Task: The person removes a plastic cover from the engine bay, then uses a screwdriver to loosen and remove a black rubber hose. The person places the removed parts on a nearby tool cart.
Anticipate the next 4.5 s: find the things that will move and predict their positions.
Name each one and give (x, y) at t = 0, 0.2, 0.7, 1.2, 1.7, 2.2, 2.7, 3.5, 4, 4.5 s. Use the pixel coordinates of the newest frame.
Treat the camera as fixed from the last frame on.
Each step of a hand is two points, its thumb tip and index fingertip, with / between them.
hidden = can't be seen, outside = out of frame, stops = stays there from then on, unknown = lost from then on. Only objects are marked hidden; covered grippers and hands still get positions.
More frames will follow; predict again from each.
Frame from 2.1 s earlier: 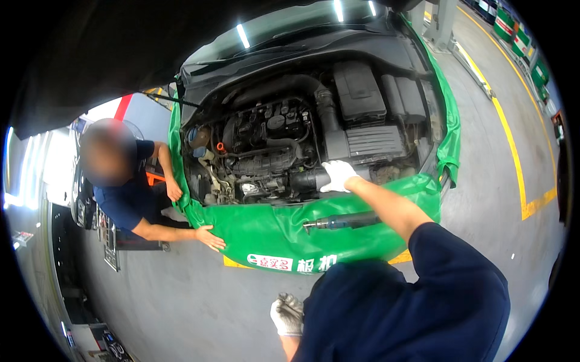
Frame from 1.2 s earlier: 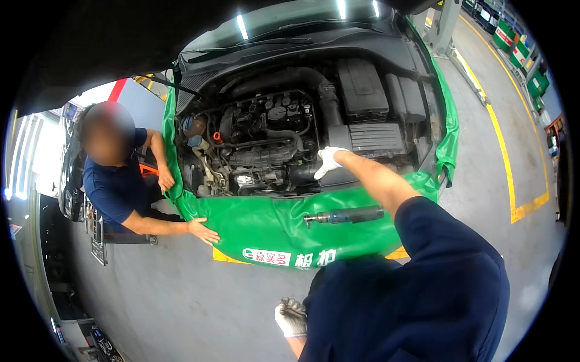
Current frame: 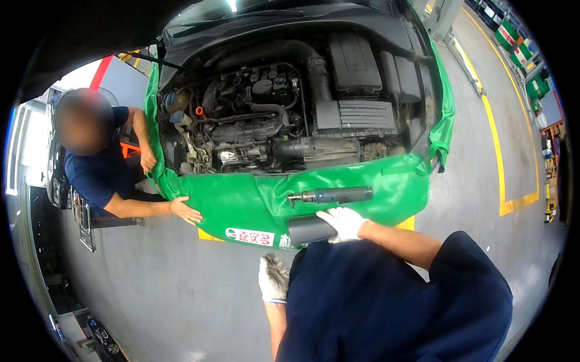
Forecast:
small black plastic cover: (314, 228) (316, 218) (325, 217) stops
black rubber intake hose: (288, 150) (288, 150) (288, 150) (288, 150) (288, 150) (290, 155) (290, 158) (274, 157) (279, 156) (284, 154)
left hand: (261, 258)/(271, 255) (267, 248)/(270, 241) (326, 225)/(324, 220) (332, 219)/(319, 197) (290, 179)/(277, 158) (308, 154)/(297, 141) (302, 148)/(299, 145) (293, 142)/(287, 146) (316, 154)/(303, 140) (305, 147)/(301, 145)
right hand: (332, 241)/(320, 213) (335, 230)/(324, 208) (320, 204)/(303, 211) (345, 177)/(336, 181) (372, 144)/(375, 148) (373, 145)/(375, 148) (373, 144)/(373, 150) (367, 145)/(366, 154) (371, 148)/(370, 157) (375, 146)/(376, 148)

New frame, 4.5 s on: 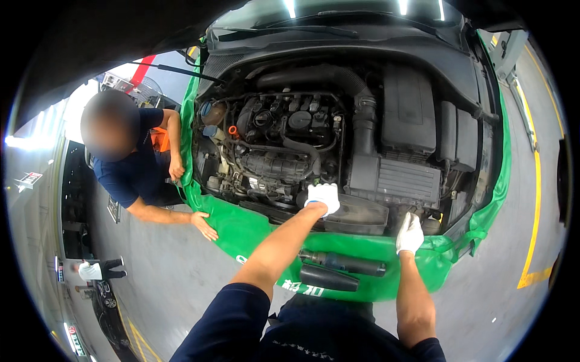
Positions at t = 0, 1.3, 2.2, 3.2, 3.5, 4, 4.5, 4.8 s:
left hand: (332, 197)/(330, 192) (298, 189)/(302, 195) (299, 192)/(313, 190) (335, 193)/(324, 192) (331, 191)/(324, 192) (337, 198)/(330, 195) (318, 197)/(332, 191) (330, 202)/(335, 198)

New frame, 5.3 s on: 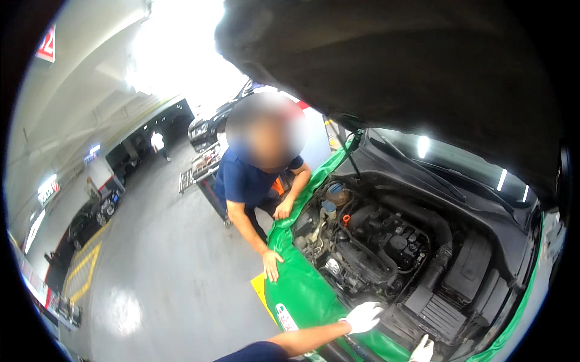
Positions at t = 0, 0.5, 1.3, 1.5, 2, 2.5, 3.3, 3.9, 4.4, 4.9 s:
dusty plastic air intake duct: (400, 327) (409, 320) (440, 309) (433, 340) outside stops
black rubber intake hose: (364, 307) (366, 305) (366, 305) (366, 305) (366, 305) (366, 305) (366, 305) (355, 307) (345, 307) (335, 302)
left hand: (373, 321)/(377, 311) outside outside (258, 361)/(261, 360) (261, 360)/(264, 359) (274, 357)/(276, 358) (326, 333)/(327, 329) (368, 331)/(370, 313) (368, 317)/(367, 312) (365, 306)/(364, 303)
right hand: (432, 330)/(433, 336) (422, 329)/(423, 331) (457, 329)/(451, 335) (439, 361)/outside outside outside (412, 334)/(413, 335) (406, 340)/(409, 337) stops

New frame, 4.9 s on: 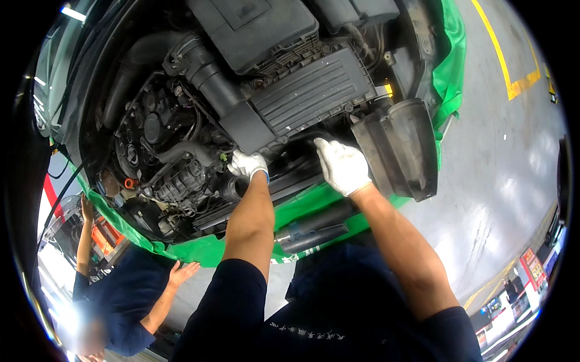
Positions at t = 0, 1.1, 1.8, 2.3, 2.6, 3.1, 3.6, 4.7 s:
black rubber intake hose: (232, 188) (236, 189) (241, 186) (244, 183) (243, 186) (244, 186) (243, 184) (237, 186)
left hand: (247, 151)/(242, 150) (240, 148)/(244, 139) (260, 156)/(255, 161) (270, 163)/(252, 155) (271, 159)/(259, 144) (271, 162)/(262, 142) (266, 159)/(261, 140) (266, 161)/(250, 152)

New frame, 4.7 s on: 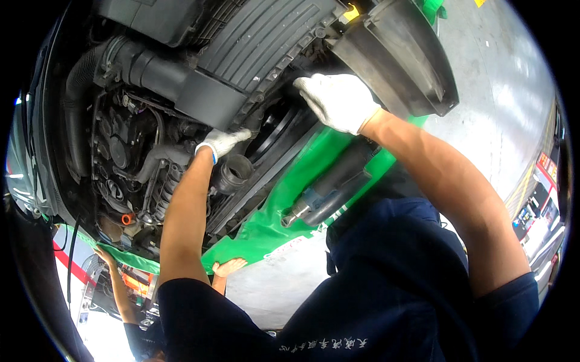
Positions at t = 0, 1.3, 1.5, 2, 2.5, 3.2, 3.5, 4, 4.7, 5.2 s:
black rubber intake hose: (232, 174) (248, 166) (249, 166) (257, 168) (242, 173) (246, 164) (249, 166) (245, 168) (239, 172) (248, 171)
left hand: (251, 134)/(232, 133) (263, 134)/(245, 122) (265, 133)/(246, 121) (263, 131)/(245, 116) (254, 126)/(240, 119) (256, 121)/(240, 111) (254, 123)/(236, 114) (253, 126)/(236, 114) (254, 131)/(240, 122) (247, 125)/(242, 121)

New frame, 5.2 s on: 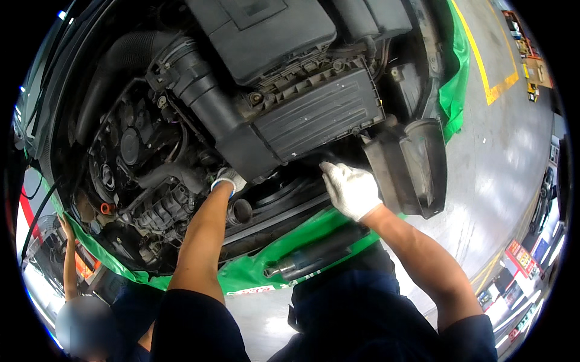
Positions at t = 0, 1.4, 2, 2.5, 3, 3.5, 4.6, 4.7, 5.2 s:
dusty plastic air intake duct: (408, 167) (408, 167) (408, 167) (408, 167) (408, 167) (408, 167) (408, 167) (408, 167) (397, 157)
black rubber intake hose: (238, 213) (240, 204) (238, 206) (230, 209) (224, 215) (230, 213) (242, 236) stops
ribbed air filter box: (304, 119) (296, 109) (301, 110) (305, 110) (305, 111) (302, 113) (326, 136) stops
left hand: (252, 172)/(247, 165) (265, 186)/(262, 161) (265, 182)/(256, 160) (266, 185)/(265, 177) (256, 192)/(237, 180) (256, 185)/(246, 181) (284, 308)/(281, 305) (290, 306)/(287, 303) (291, 304)/(289, 299)
right hand: (326, 178)/(326, 166) (329, 168)/(327, 159) (327, 169)/(327, 162) (323, 173)/(328, 172) (325, 179)/(326, 174) (322, 176)/(324, 169) (393, 202)/(381, 183) (418, 200)/(408, 176) (413, 133)/(408, 125)

